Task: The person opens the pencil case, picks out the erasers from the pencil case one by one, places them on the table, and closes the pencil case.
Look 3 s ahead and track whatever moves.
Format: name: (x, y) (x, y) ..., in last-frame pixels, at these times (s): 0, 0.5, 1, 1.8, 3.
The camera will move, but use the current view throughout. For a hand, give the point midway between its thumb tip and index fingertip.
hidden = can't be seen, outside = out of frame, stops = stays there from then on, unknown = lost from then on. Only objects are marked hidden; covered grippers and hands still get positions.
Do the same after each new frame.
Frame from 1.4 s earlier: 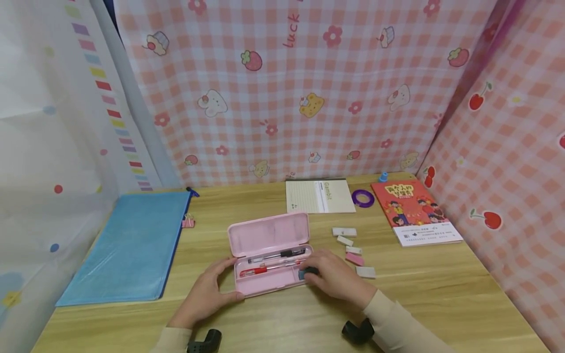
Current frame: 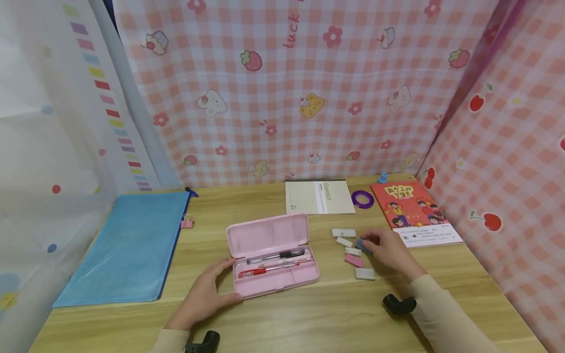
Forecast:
right hand: (357, 236) (355, 238) (335, 228) (288, 220) (285, 265)

